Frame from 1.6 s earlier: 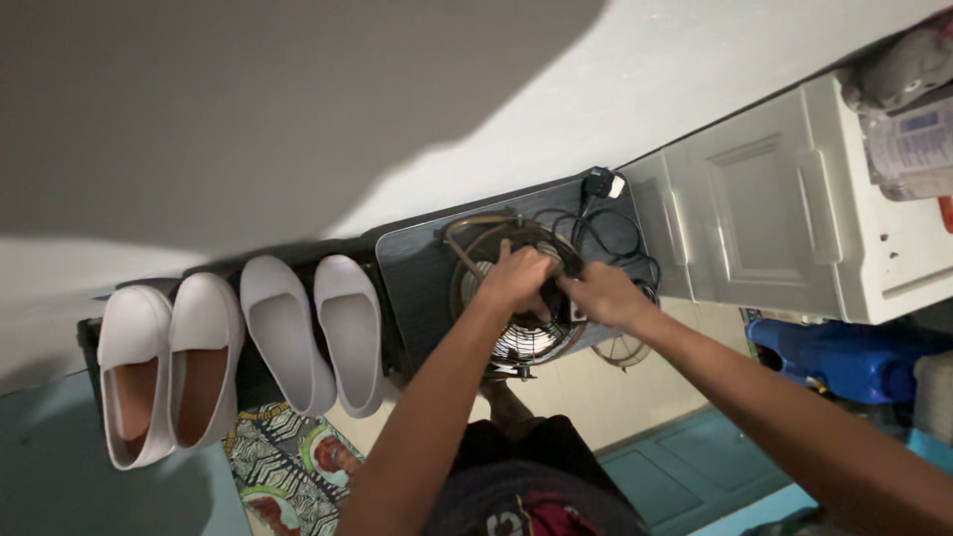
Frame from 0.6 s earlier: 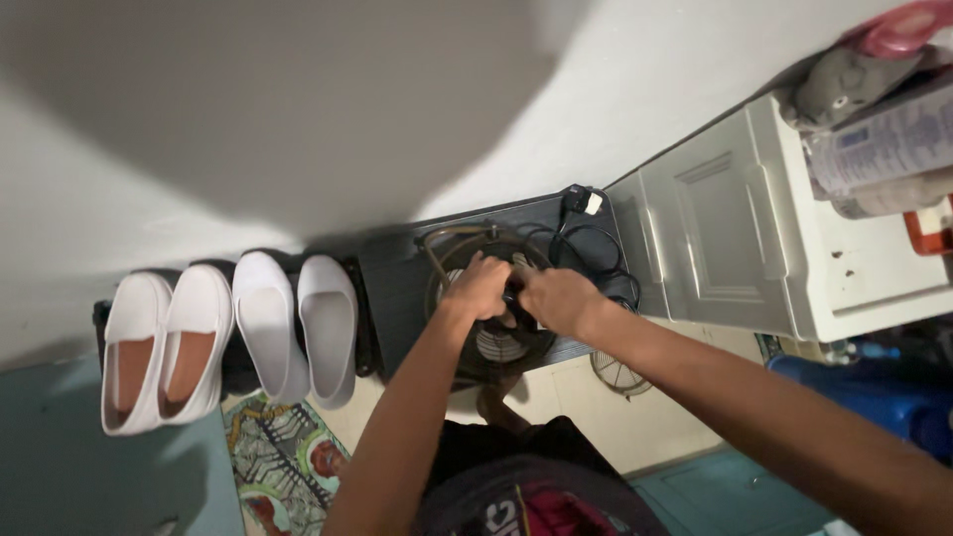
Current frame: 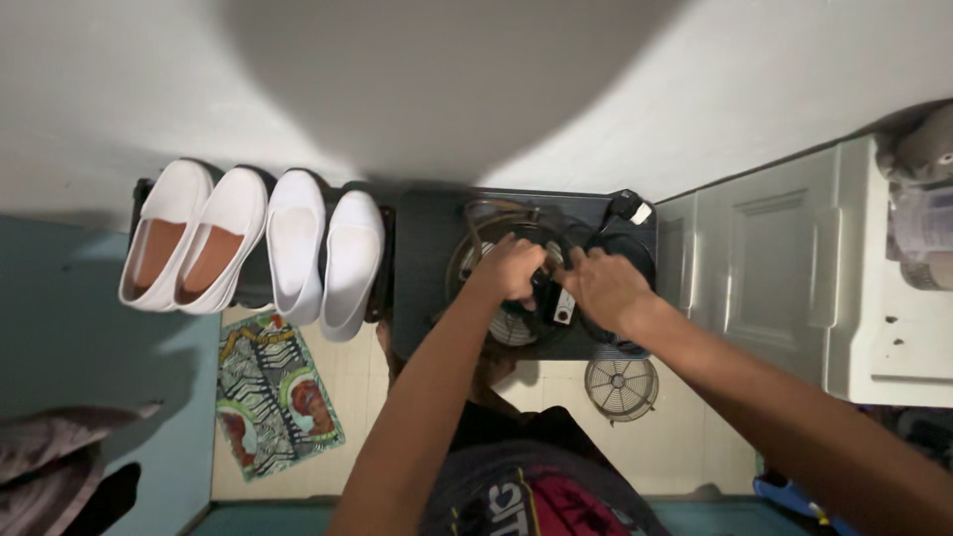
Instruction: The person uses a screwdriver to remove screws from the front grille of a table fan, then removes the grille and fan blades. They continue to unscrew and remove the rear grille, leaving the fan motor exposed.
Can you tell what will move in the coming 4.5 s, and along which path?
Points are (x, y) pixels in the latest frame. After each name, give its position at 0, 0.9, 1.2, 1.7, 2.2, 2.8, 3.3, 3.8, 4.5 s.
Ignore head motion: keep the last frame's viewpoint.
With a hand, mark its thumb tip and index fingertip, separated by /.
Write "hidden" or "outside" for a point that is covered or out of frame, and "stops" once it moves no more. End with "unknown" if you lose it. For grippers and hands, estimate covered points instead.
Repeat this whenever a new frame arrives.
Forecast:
black-handled screwdriver: (567, 265) (603, 302) (630, 314) (650, 358) (589, 369) (573, 341) (570, 339) (565, 331) (574, 320)
left hand: (528, 307)/(540, 270) (554, 298)/(576, 275) (574, 282)/(586, 278) (517, 306)/(530, 292) (517, 340)/(532, 326) (510, 345)/(535, 310) (510, 346)/(537, 310) (509, 319)/(526, 260) (504, 309)/(523, 245)
right hand: (588, 287)/(553, 251) (597, 310)/(594, 286) (621, 334)/(627, 302) (656, 380)/(648, 367) (594, 384)/(597, 369) (577, 352)/(580, 338) (573, 353)/(577, 336) (561, 332)/(579, 339) (582, 336)/(590, 337)

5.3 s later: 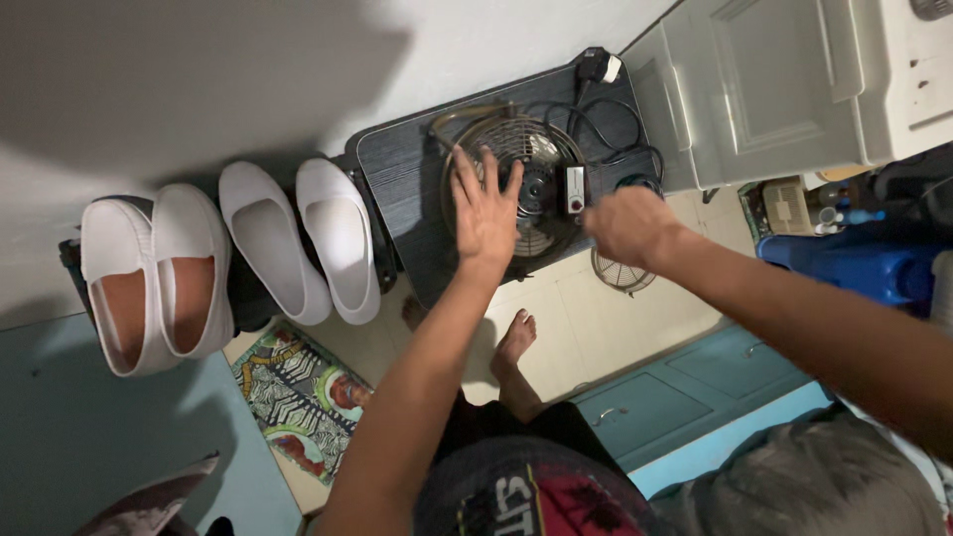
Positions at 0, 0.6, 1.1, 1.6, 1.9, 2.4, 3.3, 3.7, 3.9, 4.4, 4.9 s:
black-handled screwdriver: (582, 220) (583, 232) (598, 228) (610, 236) (592, 231) (601, 238) (584, 237) (603, 240) (595, 231) (600, 241) (641, 232)
left hand: (513, 230)/(514, 161) (507, 205)/(520, 160) (516, 227)/(521, 166) (513, 227)/(523, 166) (515, 224)/(521, 166) (511, 219)/(520, 166) (517, 225)/(520, 169) (510, 213)/(522, 165) (511, 211)/(523, 167) (513, 215)/(523, 168) (532, 234)/(554, 195)
right hand: (607, 235)/(613, 233) (600, 249)/(609, 248) (613, 259)/(619, 248) (605, 227)/(613, 240) (609, 251)/(614, 248) (603, 238)/(600, 245) (599, 253)/(604, 251) (597, 239)/(613, 246) (616, 253)/(618, 251) (618, 257)/(595, 242) (640, 251)/(633, 228)

